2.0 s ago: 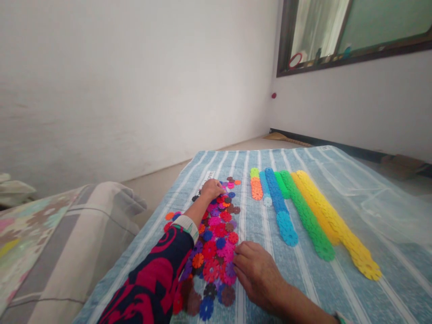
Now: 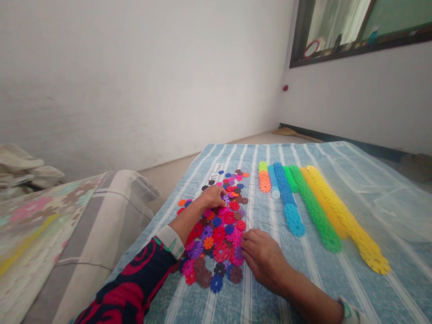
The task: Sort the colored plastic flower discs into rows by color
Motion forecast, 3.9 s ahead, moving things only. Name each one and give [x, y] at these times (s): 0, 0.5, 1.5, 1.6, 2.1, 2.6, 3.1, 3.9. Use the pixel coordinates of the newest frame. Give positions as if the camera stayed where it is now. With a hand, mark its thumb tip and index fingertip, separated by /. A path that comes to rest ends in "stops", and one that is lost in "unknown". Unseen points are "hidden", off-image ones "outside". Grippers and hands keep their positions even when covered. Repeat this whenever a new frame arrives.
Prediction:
stack of purple flower discs: [223, 196] [220, 197] [209, 225] [209, 226] [209, 225] [209, 225] [209, 224] [196, 206]
left hand: [225, 206]/[225, 200] [223, 202]/[218, 199] [205, 233]/[210, 230] [204, 234]/[210, 231] [205, 233]/[211, 230] [205, 232]/[213, 227] [206, 231]/[214, 227] [204, 207]/[202, 203]
right hand: [243, 251]/[242, 256] [244, 251]/[242, 257] [244, 251]/[242, 256] [244, 251]/[242, 256] [243, 252]/[243, 257] [244, 251]/[242, 256] [244, 251]/[243, 256] [213, 239]/[214, 243]

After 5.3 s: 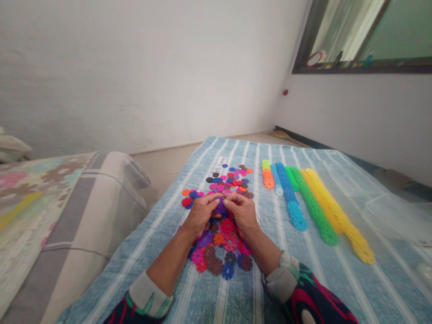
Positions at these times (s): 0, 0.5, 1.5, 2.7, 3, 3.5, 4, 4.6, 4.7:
stack of purple flower discs: [220, 205] [224, 204] [224, 206] [212, 199] [213, 200] [213, 200] [213, 201] [225, 207] [226, 207]
purple flower disc: hidden hidden hidden [206, 238] [206, 238] [206, 238] [206, 236] [226, 205] [226, 206]
left hand: [223, 200]/[224, 197] [231, 205]/[233, 198] [226, 206]/[229, 198] [213, 199]/[211, 192] [215, 199]/[212, 193] [214, 199]/[213, 193] [214, 199]/[213, 194] [224, 203]/[225, 198] [225, 204]/[227, 198]
right hand: [224, 201]/[226, 202] [227, 199]/[228, 202] [229, 203]/[220, 201] [226, 211]/[223, 212] [225, 229]/[228, 220] [210, 239]/[216, 229] [206, 235]/[209, 235] [229, 203]/[229, 206] [230, 202]/[230, 206]

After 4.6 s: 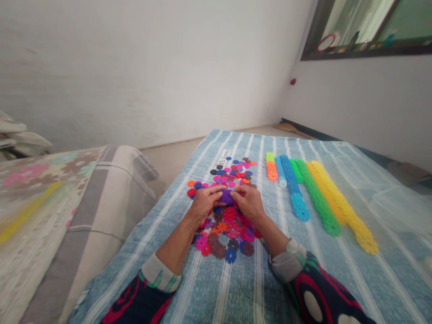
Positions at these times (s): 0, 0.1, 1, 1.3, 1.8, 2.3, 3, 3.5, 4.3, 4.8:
stack of purple flower discs: [227, 196] [228, 196] [230, 193] [231, 192] [249, 167] [259, 152] stops
left hand: [226, 193]/[227, 188] [227, 194]/[229, 189] [228, 195]/[225, 189] [228, 193]/[225, 188] [246, 169]/[247, 164] [254, 153]/[256, 149] [253, 152]/[255, 152] [237, 168]/[240, 171] [232, 199]/[235, 196] [237, 210]/[239, 202]
right hand: [232, 193]/[231, 196] [233, 192]/[233, 196] [264, 222]/[265, 230] [262, 220]/[264, 228] [261, 220]/[262, 227] [257, 217]/[259, 224] [257, 217]/[259, 225] [261, 219]/[262, 227] stops

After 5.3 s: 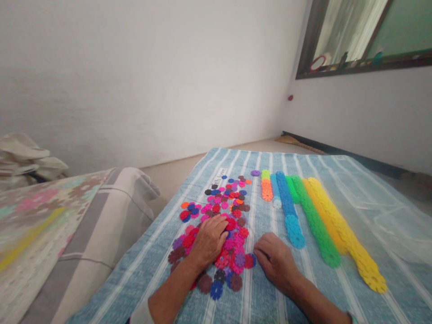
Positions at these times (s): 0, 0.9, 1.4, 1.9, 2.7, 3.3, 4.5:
red flower discs: hidden hidden hidden hidden [225, 226] [210, 242] [210, 230]
left hand: [225, 233]/[230, 224] [222, 231]/[229, 223] [221, 232]/[229, 224] [215, 230]/[221, 222] [230, 229]/[230, 222] [211, 237]/[206, 240] [210, 230]/[209, 230]

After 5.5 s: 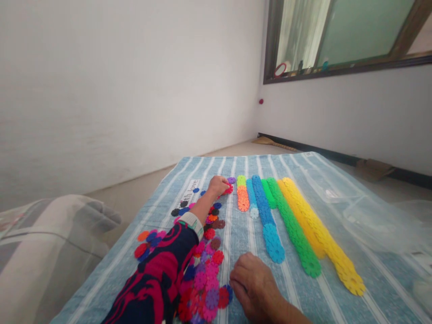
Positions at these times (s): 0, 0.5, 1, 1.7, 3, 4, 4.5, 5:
red flower discs: [228, 189] [229, 204] stops
stack of red flower discs: hidden hidden hidden hidden [195, 287] [210, 271] [211, 274] [202, 276]
left hand: [228, 188]/[229, 186] [229, 203]/[230, 201] [216, 208]/[215, 211] [175, 315]/[175, 314] [195, 296]/[206, 288] [211, 279]/[215, 268] [210, 278]/[204, 276] [203, 279]/[196, 277]
right hand: [233, 280]/[235, 290] [234, 280]/[235, 292] [235, 280]/[237, 293] [237, 283]/[239, 296] [223, 322]/[218, 290] [223, 309]/[219, 277] stops

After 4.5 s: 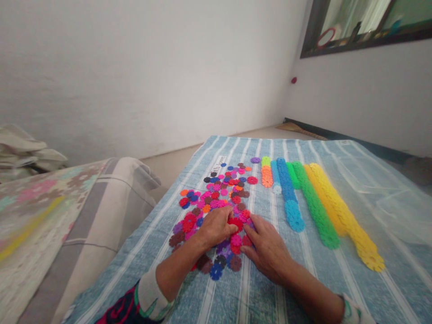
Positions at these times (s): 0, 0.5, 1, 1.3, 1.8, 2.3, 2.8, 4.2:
red flower discs: [252, 180] [252, 180] [252, 180] [252, 180] [252, 180] [252, 180] hidden [213, 190]
stack of red flower discs: [235, 224] [228, 224] [225, 223] [225, 223] [242, 186] [247, 177] hidden [213, 191]
left hand: [234, 227]/[230, 224] [229, 226]/[224, 224] [226, 224]/[224, 230] [224, 223]/[225, 230] [240, 186]/[244, 188] [247, 178]/[250, 177] unknown
right hand: [242, 249]/[241, 226] [241, 249]/[241, 228] [241, 254]/[238, 238] [242, 254]/[238, 240] [248, 240]/[242, 237] [245, 241]/[242, 240] stops

